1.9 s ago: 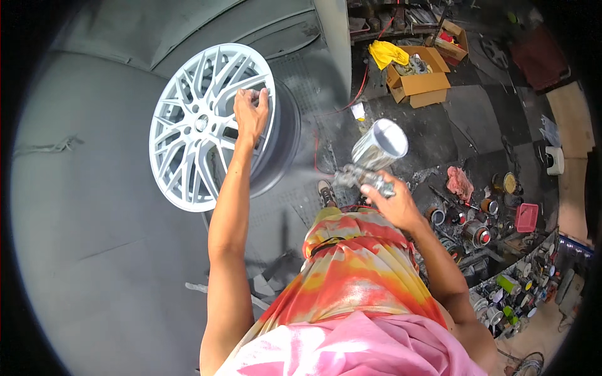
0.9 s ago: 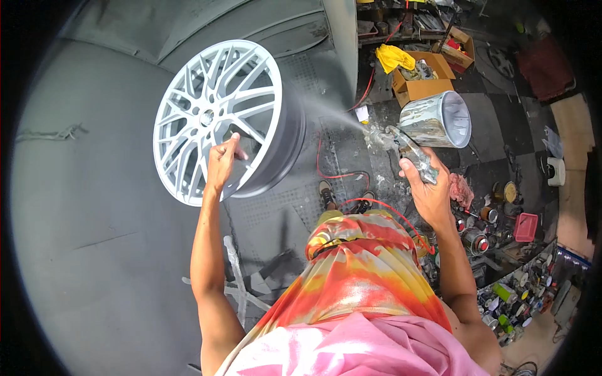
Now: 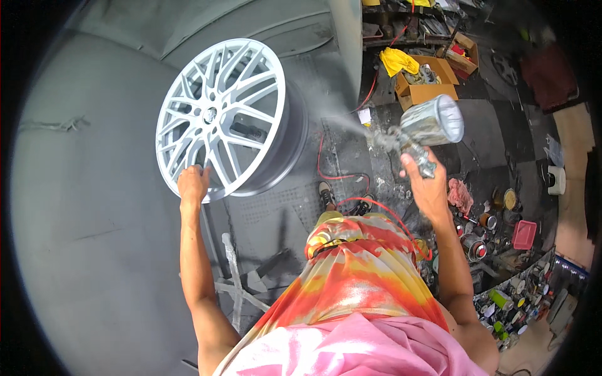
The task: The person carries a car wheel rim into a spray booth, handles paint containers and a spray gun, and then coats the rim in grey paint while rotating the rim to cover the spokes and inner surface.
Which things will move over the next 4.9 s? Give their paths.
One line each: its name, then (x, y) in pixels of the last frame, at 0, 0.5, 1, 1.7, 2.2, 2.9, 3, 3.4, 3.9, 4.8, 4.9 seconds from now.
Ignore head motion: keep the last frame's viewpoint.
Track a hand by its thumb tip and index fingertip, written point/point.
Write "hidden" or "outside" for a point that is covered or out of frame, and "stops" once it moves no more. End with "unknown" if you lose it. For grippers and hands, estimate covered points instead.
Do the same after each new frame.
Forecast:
white multi-spoke wheel rim: (229, 120) (227, 126) (228, 131) (223, 141) (215, 151) (214, 147) (214, 148) (215, 146) (219, 143) (221, 138) (222, 137)
spray gun with metal paint cup: (417, 136) (408, 151) (354, 194) (372, 190) (384, 182) (392, 171) (386, 173) (341, 218) (355, 204) (354, 202) (359, 195)
left hand: (208, 167)/(201, 173) (195, 175)/(188, 179) (186, 179)/(179, 180) (186, 170)/(181, 169) (221, 201)/(219, 202) (223, 213)/(217, 221) (218, 215)/(213, 222) (200, 220)/(196, 219) (184, 216)/(181, 213) (170, 203)/(168, 201) (169, 201)/(167, 200)
right hand: (403, 157)/(404, 153) (392, 175)/(394, 168) (349, 212)/(351, 203) (363, 212)/(366, 204) (365, 204)/(370, 196) (372, 189)/(377, 181) (368, 195)/(373, 187) (333, 244)/(339, 230) (344, 227)/(349, 218) (352, 224)/(356, 216) (352, 221)/(355, 213)

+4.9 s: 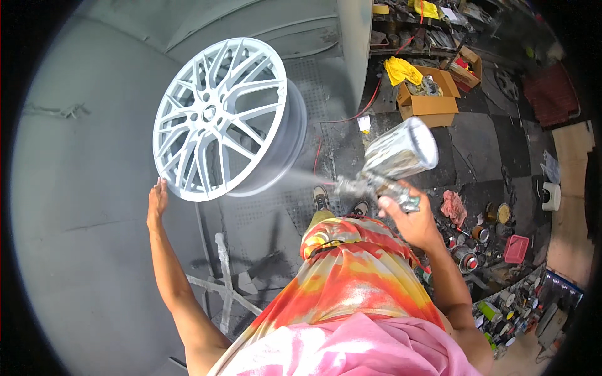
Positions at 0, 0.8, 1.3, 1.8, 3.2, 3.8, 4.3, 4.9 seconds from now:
white multi-spoke wheel rim: (228, 119) (232, 121) (223, 126) (223, 126) (225, 121) (219, 116) (215, 112) (223, 111)
spray gun with metal paint cup: (390, 170) (397, 148) (306, 96) (178, 92) (204, 90) (204, 85) (199, 89) (201, 93)
left hand: (164, 177)/(160, 177) (161, 172)/(161, 171) (214, 160)/(218, 155) (252, 161)/(249, 161) (219, 135)/(201, 124) (193, 147)/(187, 145) (200, 154)/(198, 158) (200, 174)/(201, 190)
right hand: (383, 197)/(383, 190) (384, 171)/(386, 166) (299, 122)/(305, 112) (175, 117)/(190, 98) (203, 106)/(211, 101) (203, 102)/(211, 95) (199, 106)/(207, 99) (201, 110)/(208, 103)

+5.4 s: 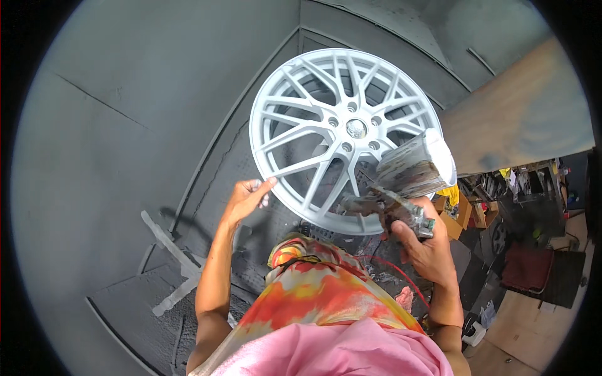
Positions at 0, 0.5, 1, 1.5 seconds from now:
white multi-spoke wheel rim: (346, 141) (344, 129) (332, 126) (350, 128)
left hand: (276, 179)/(268, 198) (352, 191)/(348, 222) (304, 172)/(310, 203) (322, 194)/(318, 223)

